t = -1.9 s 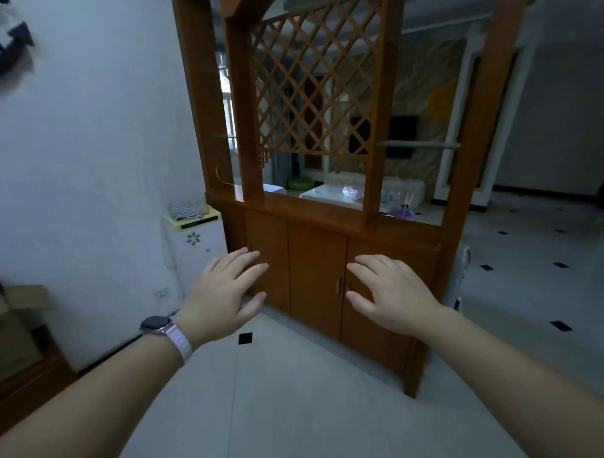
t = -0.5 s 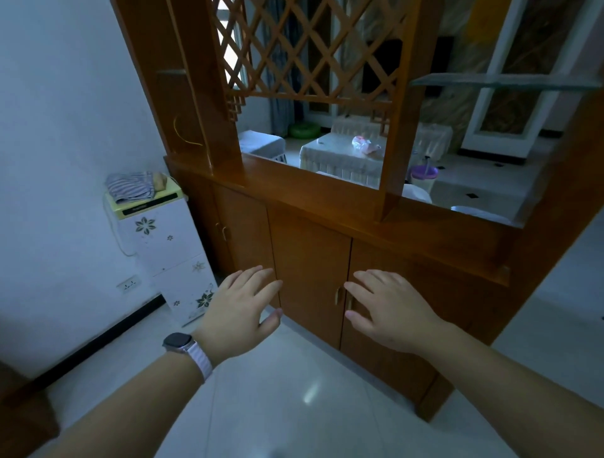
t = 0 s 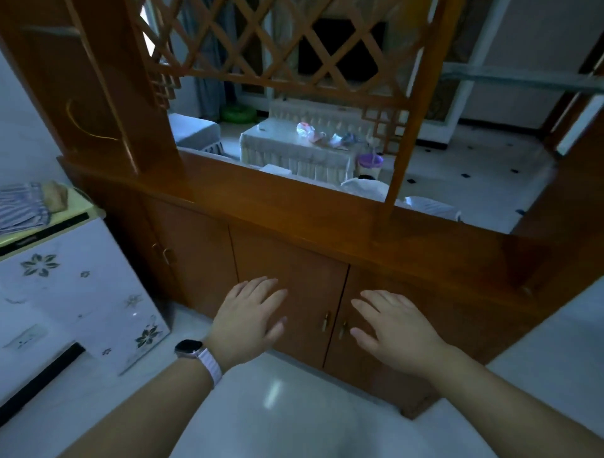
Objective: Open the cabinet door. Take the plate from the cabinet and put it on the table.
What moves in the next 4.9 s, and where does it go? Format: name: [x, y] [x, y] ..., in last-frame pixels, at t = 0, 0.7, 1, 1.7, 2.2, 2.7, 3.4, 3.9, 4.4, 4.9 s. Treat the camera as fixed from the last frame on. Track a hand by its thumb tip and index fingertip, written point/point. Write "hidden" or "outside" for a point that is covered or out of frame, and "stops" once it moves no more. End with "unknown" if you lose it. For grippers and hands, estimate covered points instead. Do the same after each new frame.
brown wooden cabinet door: [291, 295] [291, 295] [291, 295] [281, 297] [285, 297] [265, 304] [232, 314] [240, 310] [237, 313] [224, 309]
brown wooden cabinet door: [420, 335] [420, 335] [420, 335] [428, 353] [428, 346] [426, 365] [445, 406] [447, 391] [454, 401] [481, 421]
left hand: [281, 320]/[281, 296] [313, 317]/[311, 310] [323, 325]/[320, 320] [329, 322]/[329, 322] [325, 334]/[324, 330] [306, 368]/[296, 363] [263, 371]/[253, 374] [249, 340]/[231, 315] [212, 349]/[230, 324] [207, 365]/[210, 339]
right hand: [353, 326]/[351, 296] [346, 333]/[353, 330] [346, 329]/[353, 324] [339, 328]/[339, 329] [336, 342]/[338, 340] [334, 374]/[339, 372] [346, 417]/[366, 421] [374, 418]/[412, 405] outside/[430, 442] outside/[434, 431]

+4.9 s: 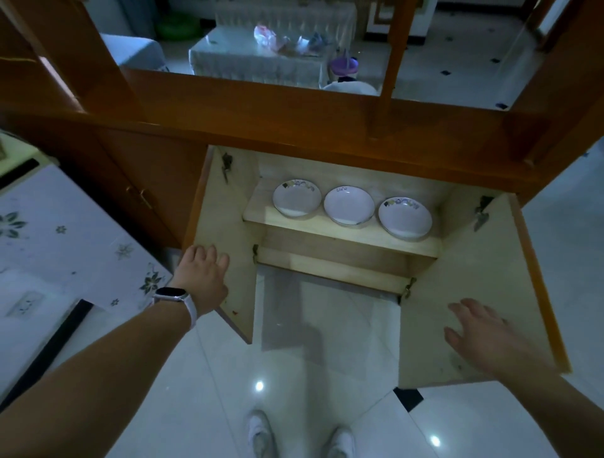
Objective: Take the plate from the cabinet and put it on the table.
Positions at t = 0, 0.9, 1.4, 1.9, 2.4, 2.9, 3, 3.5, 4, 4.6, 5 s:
brown wooden cabinet door: [224, 238] [201, 233] [196, 231] stops
brown wooden cabinet door: [472, 293] [471, 310] stops
white plate with cartoon figures: [297, 198] [297, 198] [297, 198] [297, 198] [297, 198] [297, 198] [297, 198] [296, 197] [292, 200] [323, 214] [373, 218]
left hand: [224, 283]/[221, 261] [176, 274]/[173, 259] [199, 261]/[199, 245] [257, 226]/[255, 215] [268, 211]/[264, 206] [275, 212]/[269, 211] [277, 208]/[270, 208] [278, 201]/[275, 199] [272, 207]/[273, 204] [299, 225]/[301, 211] [341, 224]/[348, 205]
right hand: [443, 323]/[449, 297] [250, 281]/[261, 260] [254, 261]/[263, 243] [300, 225]/[307, 221] [305, 215]/[311, 208] [305, 213]/[312, 214] [308, 213]/[315, 214] [307, 208]/[313, 204] [307, 213]/[310, 201] [342, 230]/[346, 222] [392, 241]/[400, 231]

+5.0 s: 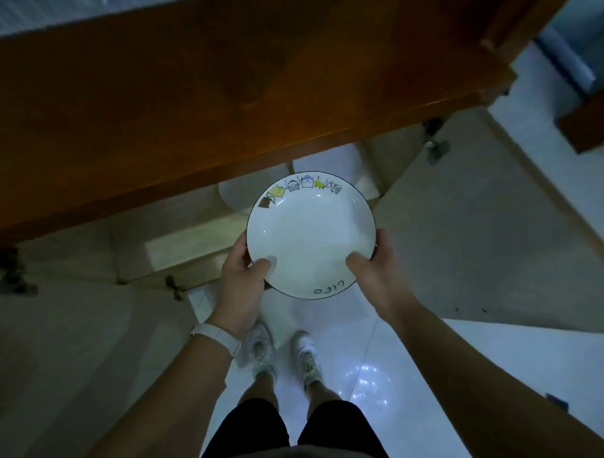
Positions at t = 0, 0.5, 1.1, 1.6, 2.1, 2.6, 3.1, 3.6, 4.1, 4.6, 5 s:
white plate with cartoon figures: [311, 235] [428, 258] outside hidden hidden hidden hidden hidden hidden hidden hidden
left hand: [270, 263]/[262, 227] [350, 257]/[370, 212] [589, 378]/outside unknown
right hand: [353, 256]/[357, 237] [459, 312]/[496, 270] outside unknown

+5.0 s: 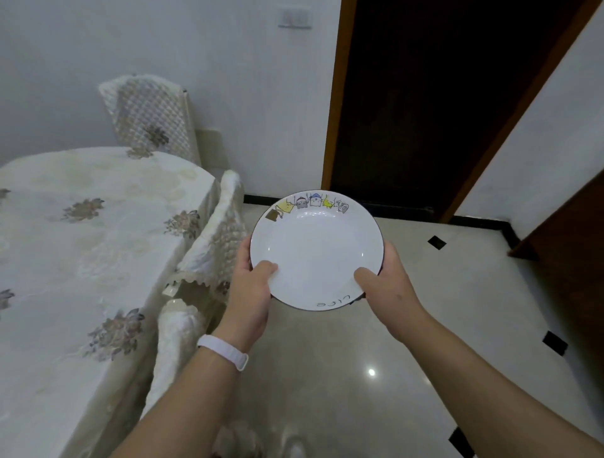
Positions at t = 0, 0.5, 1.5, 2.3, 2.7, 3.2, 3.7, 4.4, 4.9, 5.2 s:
white plate with cartoon figures: [316, 250] [311, 195] [322, 114] [225, 83] [171, 95] [138, 88] [118, 93] [97, 144] [99, 165] [102, 167]
left hand: [276, 267]/[264, 231] [278, 211]/[269, 184] [303, 124]/[295, 106] [210, 94]/[198, 78] [163, 108]/[144, 94] [140, 101]/[117, 93] [127, 107]/[103, 90] [107, 154]/[84, 147] [107, 171]/[87, 175] [110, 172]/[95, 177]
right hand: [360, 272]/[361, 239] [342, 206]/[342, 184] [344, 122]/[342, 105] [244, 85]/[241, 76] [193, 92]/[181, 87] [156, 83]/[139, 74] [135, 90]/[116, 83] [112, 136]/[95, 138] [114, 155]/[98, 157] [116, 157]/[100, 159]

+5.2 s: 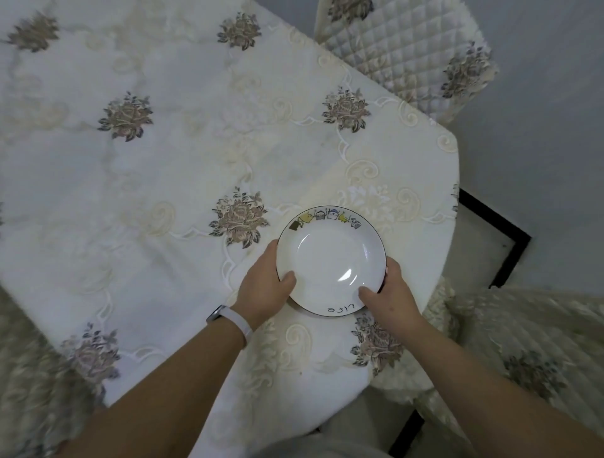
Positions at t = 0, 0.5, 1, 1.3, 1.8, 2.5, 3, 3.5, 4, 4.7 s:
left hand: [292, 273]/[290, 245] [279, 271]/[279, 245] [289, 323]/[274, 277] [288, 429]/[258, 363] outside outside unknown
right hand: [362, 290]/[376, 260] [386, 277]/[394, 258] [408, 305]/[398, 272] [431, 400]/[392, 325] outside outside unknown

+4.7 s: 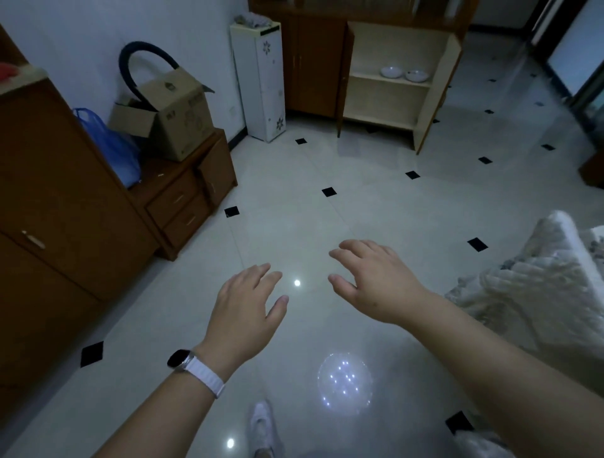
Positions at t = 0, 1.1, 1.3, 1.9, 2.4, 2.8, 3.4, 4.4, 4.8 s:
left hand: [282, 297]/[276, 279] [281, 143]/[281, 138] [303, 119]/[301, 115] [320, 91]/[319, 89] [315, 62]/[316, 63] [327, 51]/[329, 51] [366, 35]/[368, 32] [388, 29]/[390, 31] [387, 23]/[389, 26]
right hand: [333, 276]/[333, 254] [312, 137]/[318, 139] [330, 116]/[334, 119] [344, 86]/[347, 90] [333, 56]/[339, 61] [346, 46]/[352, 52] [382, 32]/[385, 32] [400, 29]/[404, 31] [400, 21]/[404, 24]

